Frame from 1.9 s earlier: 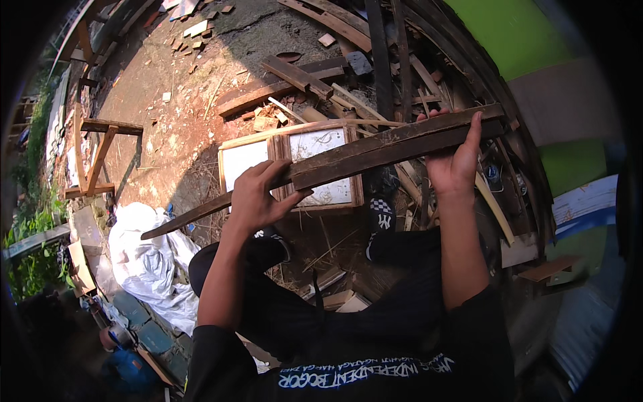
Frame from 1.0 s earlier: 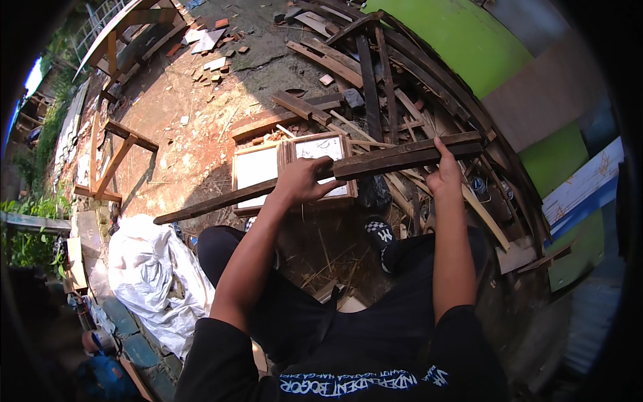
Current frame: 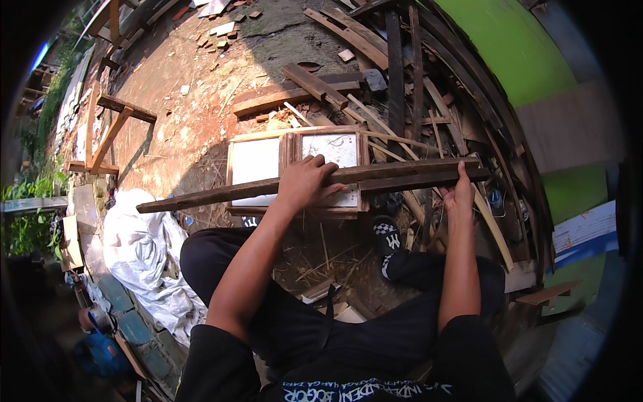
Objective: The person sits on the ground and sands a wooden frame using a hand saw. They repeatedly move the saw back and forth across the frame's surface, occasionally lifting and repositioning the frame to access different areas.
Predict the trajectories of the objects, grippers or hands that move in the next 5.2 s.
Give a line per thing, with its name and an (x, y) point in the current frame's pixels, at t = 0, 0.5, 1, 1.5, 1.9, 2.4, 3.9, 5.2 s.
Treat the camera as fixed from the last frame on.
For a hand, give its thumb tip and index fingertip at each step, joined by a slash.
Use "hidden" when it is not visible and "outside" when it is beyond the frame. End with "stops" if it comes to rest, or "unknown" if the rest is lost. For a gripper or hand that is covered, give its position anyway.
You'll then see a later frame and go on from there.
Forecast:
long wooden batten: (316, 179) (330, 176) (334, 182) (319, 172) (313, 172) (328, 176) (325, 183) (328, 185)
short dark wooden piece: (424, 181) (442, 194) stops
hand saw with wooden handle: (427, 219) (427, 219) (448, 221) (457, 219) (477, 257) (464, 294) (383, 248) (384, 275)
left hand: (345, 190)/(332, 170) (333, 187)/(330, 167) (337, 190)/(330, 174) (338, 180)/(324, 163) (330, 159)/(312, 167) (353, 161)/(340, 171) (348, 166)/(338, 171) (346, 169)/(335, 174)
right hand: (461, 161)/(456, 165) (456, 202)/(448, 202) (425, 248)/(438, 234) (438, 235)/(451, 225) (480, 247)/(483, 245) (457, 295)/(437, 300) (381, 270)/(373, 283) (379, 299)/(370, 311)

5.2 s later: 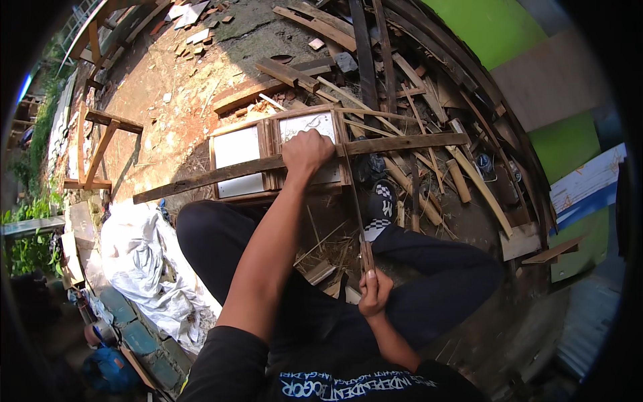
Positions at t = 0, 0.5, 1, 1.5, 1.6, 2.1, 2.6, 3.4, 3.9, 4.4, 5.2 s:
hand saw with wooden handle: (361, 223) (355, 193) (353, 189) (353, 178) (351, 172) (355, 144) (354, 185) (349, 189) (349, 199) (357, 211) (350, 161)
right hand: (369, 263)/(363, 279) (368, 241)/(359, 259) (363, 233)/(356, 250) (364, 223)/(357, 242) (362, 215)/(354, 235) (367, 192)/(359, 211) (352, 238)/(358, 245) (349, 242)/(353, 254) (350, 252)/(355, 265) (354, 261)/(355, 271) (351, 217)/(355, 231)

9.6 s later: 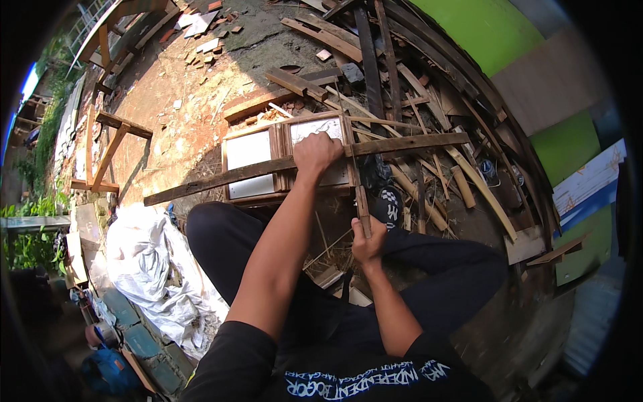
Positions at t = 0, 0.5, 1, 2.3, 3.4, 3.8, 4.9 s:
hand saw with wooden handle: (357, 175) (358, 172) (354, 173) (366, 210) (362, 174) (365, 227) (359, 173)
right hand: (357, 223)/(362, 236) (362, 224)/(364, 239) (370, 220)/(364, 240) (383, 246)/(373, 272) (375, 219)/(363, 244) (381, 263)/(369, 288) (371, 208)/(360, 235)

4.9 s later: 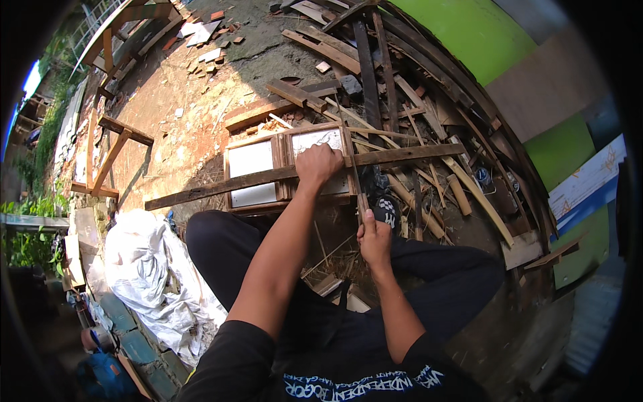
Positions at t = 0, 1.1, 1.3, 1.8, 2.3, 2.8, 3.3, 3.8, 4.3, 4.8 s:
hand saw with wooden handle: (358, 182) (369, 194) (364, 204) (358, 197) (354, 178) (350, 178) (354, 184) (360, 184) (358, 185) (362, 214)
right hand: (370, 216)/(359, 242) (378, 240)/(378, 247) (365, 248)/(369, 255) (360, 242)/(366, 254) (357, 224)/(361, 236) (357, 228)/(360, 241) (355, 229)/(359, 241) (363, 226)/(366, 240) (369, 222)/(359, 240) (379, 252)/(369, 272)

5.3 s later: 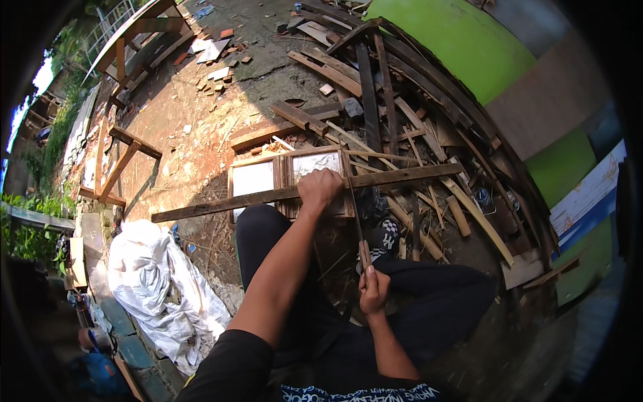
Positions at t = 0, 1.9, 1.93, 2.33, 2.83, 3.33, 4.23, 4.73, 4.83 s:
hand saw with wooden handle: (360, 227) (365, 250) (361, 240) (366, 253) (365, 255) (364, 248) (371, 249) (364, 240) (368, 229)
right hand: (375, 263)/(366, 283) (377, 288)/(365, 306) (375, 283)/(363, 301) (381, 296)/(368, 315) (377, 299)/(365, 314) (378, 289)/(365, 308) (384, 281)/(372, 301) (377, 281)/(368, 302) (382, 267)/(371, 288)

